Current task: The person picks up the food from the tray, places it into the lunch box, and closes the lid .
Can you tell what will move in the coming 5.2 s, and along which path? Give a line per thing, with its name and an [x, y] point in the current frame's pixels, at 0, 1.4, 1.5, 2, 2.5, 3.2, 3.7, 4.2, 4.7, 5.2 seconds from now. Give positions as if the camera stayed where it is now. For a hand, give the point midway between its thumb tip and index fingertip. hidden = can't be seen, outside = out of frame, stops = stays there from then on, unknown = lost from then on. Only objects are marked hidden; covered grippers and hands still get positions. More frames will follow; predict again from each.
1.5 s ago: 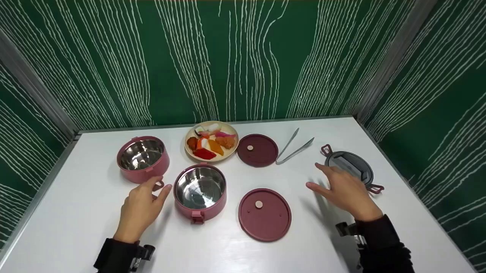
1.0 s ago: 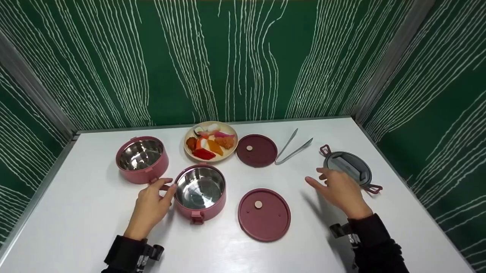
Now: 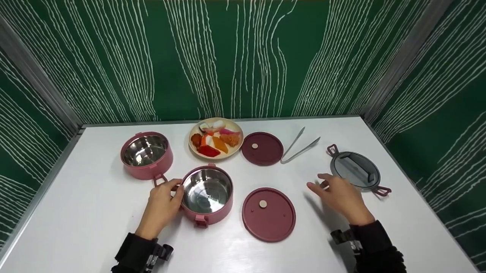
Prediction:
pink lunch box bowl with steel interior: [207, 195] [219, 208] stops
left hand: [193, 182] [207, 192] stops
right hand: [322, 178] [322, 179] [322, 177] [316, 167] [307, 158] [299, 152] [305, 155] [311, 156] [317, 151] [319, 149]

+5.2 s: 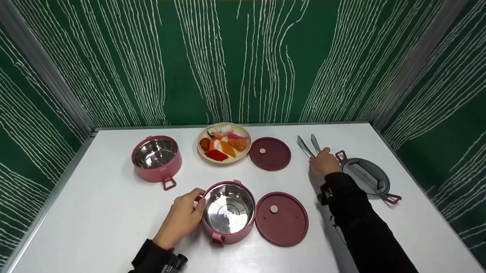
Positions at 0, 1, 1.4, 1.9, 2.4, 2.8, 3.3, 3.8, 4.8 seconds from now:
metal tongs: [313, 151] [311, 152] [310, 152] [303, 150] [295, 148] [294, 150] [295, 151] [293, 152] [290, 155]
beige plate of food: [224, 143] [224, 143] [224, 143] [224, 143] [224, 143] [223, 143] [224, 143] [224, 146] [228, 158]
orange fried chicken piece: [238, 143] [238, 143] [238, 143] [238, 143] [238, 143] [237, 144] [238, 144] [238, 147] [242, 160]
red-topped sushi piece: [216, 155] [216, 155] [216, 155] [216, 155] [216, 155] [217, 155] [217, 155] [217, 159] [218, 171]
left hand: [216, 196] [217, 196] [216, 193] [212, 175] [214, 162] [214, 157] [213, 156] [214, 160] [213, 170]
right hand: [327, 155] [324, 157] [321, 156] [314, 154] [306, 154] [305, 155] [306, 157] [304, 158] [303, 161]

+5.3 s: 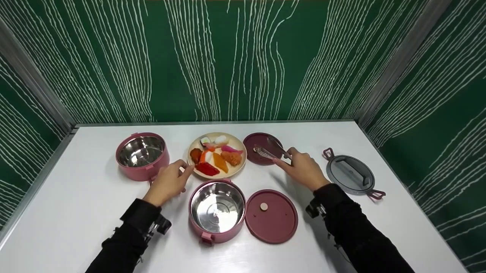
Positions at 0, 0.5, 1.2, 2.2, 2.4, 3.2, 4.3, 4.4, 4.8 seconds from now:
metal tongs: [279, 153] [271, 155] [253, 160] [246, 160] [246, 160] [249, 159] [251, 160] [251, 161] [248, 167]
left hand: [202, 168] [204, 179] [204, 196] stops
right hand: [290, 157] [281, 158] [266, 164] [259, 162] [259, 162] [262, 161] [267, 167] [267, 168] [265, 173]

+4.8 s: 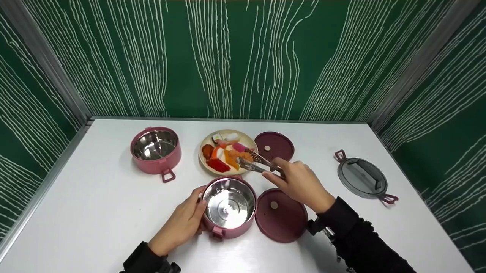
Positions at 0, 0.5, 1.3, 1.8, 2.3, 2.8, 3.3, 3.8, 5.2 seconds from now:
metal tongs: [261, 165] [257, 180] [245, 196] [243, 198] [243, 197] [243, 195] [247, 182] [242, 158] [219, 147]
orange fried chicken piece: [241, 155] [236, 172] [226, 193] [227, 196] stops
right hand: [278, 172] [274, 186] [265, 200] [264, 199] [264, 200] [265, 200] [263, 186] [257, 162] [235, 153]

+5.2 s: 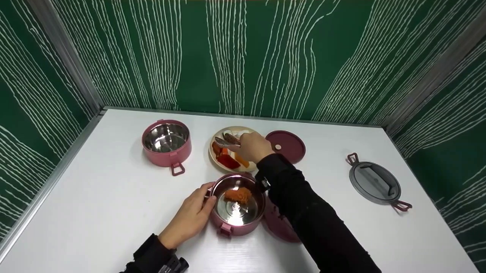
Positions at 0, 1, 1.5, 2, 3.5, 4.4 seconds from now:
metal tongs: [230, 143] [223, 145] [223, 147] [223, 144] [242, 156] [241, 164]
right hand: [246, 150] [241, 148] [241, 151] [242, 146] [260, 160] [260, 168]

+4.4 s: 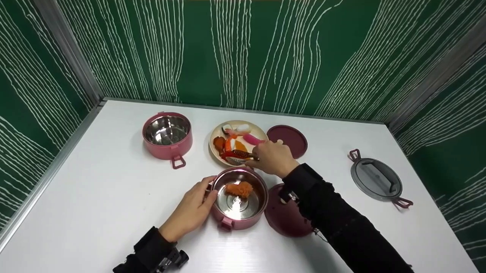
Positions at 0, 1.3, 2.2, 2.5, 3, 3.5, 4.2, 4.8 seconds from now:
metal tongs: [243, 158] [250, 155] [255, 153] [257, 156] [261, 165] [256, 181] [245, 195] [246, 196]
red-topped sushi piece: [232, 155] [237, 150] [239, 148] [240, 151] [241, 160] [236, 177] [229, 195] [227, 198]
right hand: [262, 162] [267, 158] [273, 159] [274, 161] [277, 169] [273, 184] [266, 201] [265, 200]

